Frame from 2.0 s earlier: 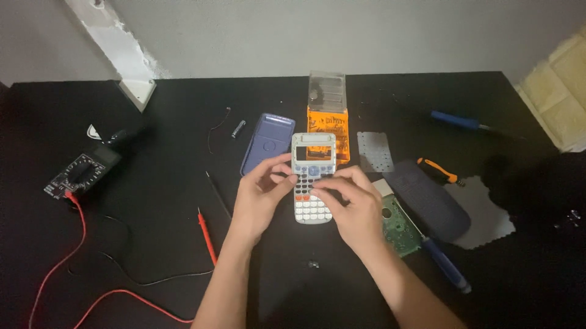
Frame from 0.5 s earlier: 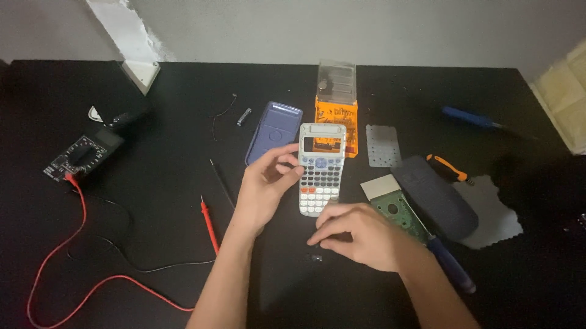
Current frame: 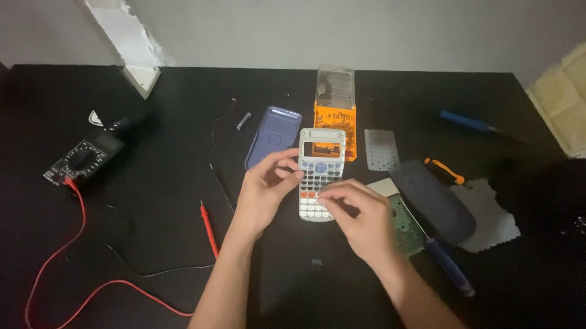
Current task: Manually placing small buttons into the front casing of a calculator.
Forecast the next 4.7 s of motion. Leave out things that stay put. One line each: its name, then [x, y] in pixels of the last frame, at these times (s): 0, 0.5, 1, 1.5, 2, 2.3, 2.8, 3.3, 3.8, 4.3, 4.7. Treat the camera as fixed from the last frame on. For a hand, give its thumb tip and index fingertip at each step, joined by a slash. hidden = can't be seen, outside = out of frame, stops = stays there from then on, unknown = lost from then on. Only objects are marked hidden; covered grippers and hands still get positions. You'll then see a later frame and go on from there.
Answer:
small black calculator button: [318, 196] [319, 182] [323, 183] [320, 187] hidden hidden hidden hidden hidden hidden hidden
small black calculator button: hidden hidden hidden hidden hidden [318, 262] [319, 260] [328, 208] [322, 238] [315, 190] [308, 191]
right hand: [321, 203]/[317, 197] [321, 186]/[325, 178] [325, 188]/[326, 175] [328, 189]/[325, 188] [330, 193]/[328, 192] [325, 274]/[316, 259] [324, 265]/[322, 259] [333, 213]/[331, 209] [327, 242]/[317, 237] [318, 193]/[314, 190] [313, 193]/[312, 192]

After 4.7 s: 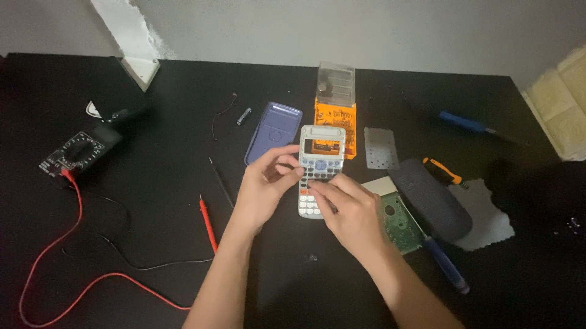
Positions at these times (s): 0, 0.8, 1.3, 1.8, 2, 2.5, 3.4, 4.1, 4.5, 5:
small black calculator button: hidden hidden hidden hidden hidden [315, 259] [315, 259] [314, 260] [316, 219] [320, 182]
right hand: [314, 189]/[313, 188] [316, 194]/[313, 193] [317, 194]/[313, 192] [334, 195]/[327, 192] [324, 200]/[313, 195] [319, 201]/[308, 195] [322, 204]/[313, 196] [319, 267]/[317, 259] [322, 226]/[315, 215] [323, 186]/[321, 178]

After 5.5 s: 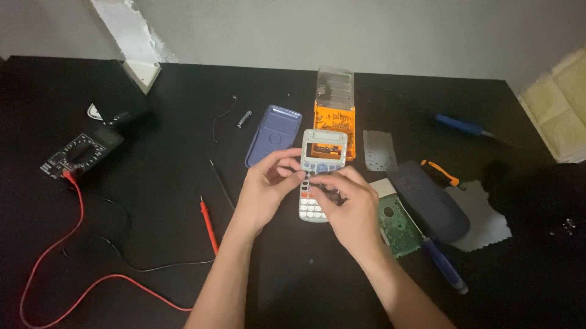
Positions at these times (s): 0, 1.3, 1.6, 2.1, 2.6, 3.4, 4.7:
right hand: [313, 191]/[310, 182] [315, 186]/[316, 181] [321, 185]/[322, 182] [320, 188]/[322, 182] [319, 186]/[319, 182] [319, 186]/[319, 181] [315, 267]/[314, 261]

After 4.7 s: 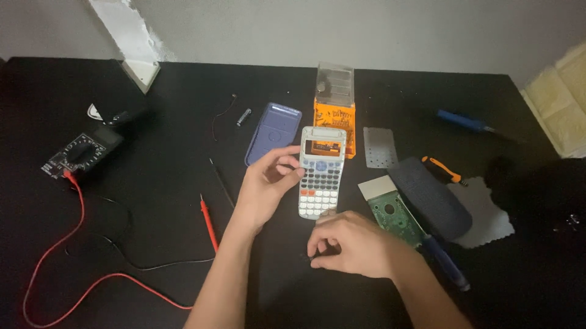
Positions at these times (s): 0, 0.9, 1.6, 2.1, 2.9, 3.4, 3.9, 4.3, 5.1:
small black calculator button: [310, 260] [326, 179] [317, 181] [313, 181] [317, 185] [315, 185] hidden hidden hidden
small black calculator button: hidden hidden hidden hidden hidden hidden hidden [301, 261] [326, 187]
left hand: [303, 172]/[305, 152] [309, 177]/[305, 153] [311, 180]/[307, 155] [311, 181]/[307, 157] [309, 179]/[306, 157] [312, 179]/[307, 156] [304, 174]/[305, 154] stops
right hand: [314, 265]/[314, 259] [331, 186]/[331, 174] [322, 181]/[321, 178] [318, 182]/[318, 176] [323, 185]/[320, 182] [320, 187]/[318, 185] [307, 265]/[306, 260] [302, 264]/[301, 260] [326, 196]/[327, 183]

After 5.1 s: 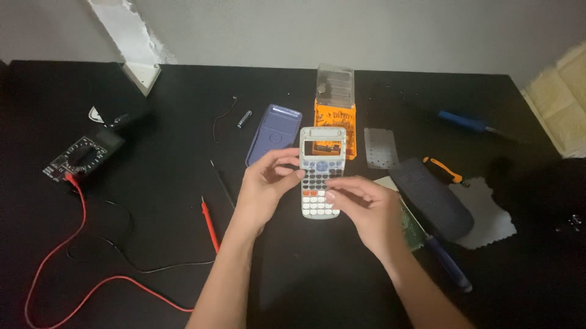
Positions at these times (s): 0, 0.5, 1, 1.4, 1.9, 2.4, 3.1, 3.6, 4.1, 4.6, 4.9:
small black calculator button: [327, 188] [319, 192] [304, 191] [315, 190] [311, 191] hidden hidden hidden hidden hidden hidden
small black calculator button: hidden hidden hidden hidden hidden hidden [321, 188] [312, 187] [307, 186] [314, 186] hidden
right hand: [327, 197]/[328, 184] [321, 200]/[321, 186] [308, 195]/[309, 185] [321, 195]/[318, 189] [318, 195]/[313, 194] [296, 260]/[289, 254] [323, 197]/[322, 184] [316, 193]/[313, 183] [313, 188]/[311, 181] [316, 193]/[316, 184] [311, 255]/[306, 249]

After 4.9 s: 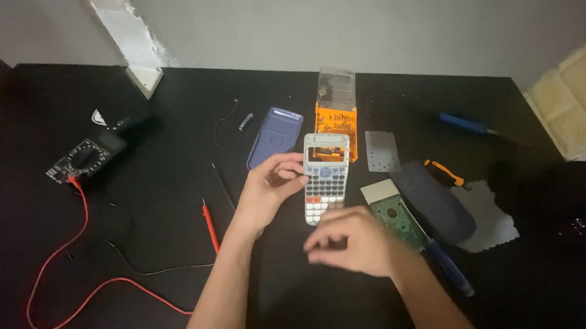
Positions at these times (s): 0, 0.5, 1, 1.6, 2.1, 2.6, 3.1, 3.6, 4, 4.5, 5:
calculator front casing: [325, 179] [325, 179] [327, 181] [328, 184] [327, 183] [311, 185] [286, 168] [290, 165] [298, 162] [305, 163] [305, 164]
small black calculator button: hidden [298, 246] [315, 189] [310, 189] hidden hidden hidden hidden hidden hidden hidden
small black calculator button: hidden hidden hidden hidden hidden hidden hidden hidden [333, 132] [310, 165] [290, 173]
left hand: [306, 180]/[306, 161] [306, 180]/[306, 161] [313, 185]/[309, 159] [315, 183]/[311, 160] [316, 183]/[311, 161] [297, 184]/[295, 162] [270, 169]/[264, 147] [273, 167]/[269, 146] [283, 166]/[277, 144] [294, 166]/[288, 144] [291, 166]/[284, 145]
right hand: [312, 259]/[306, 252] [299, 252]/[296, 245] [318, 193]/[314, 187] [318, 195]/[311, 187] [328, 189]/[327, 184] [346, 181]/[344, 172] [323, 170]/[320, 162] [322, 162]/[319, 157] [336, 137]/[331, 129] [314, 171]/[306, 158] [295, 176]/[290, 170]

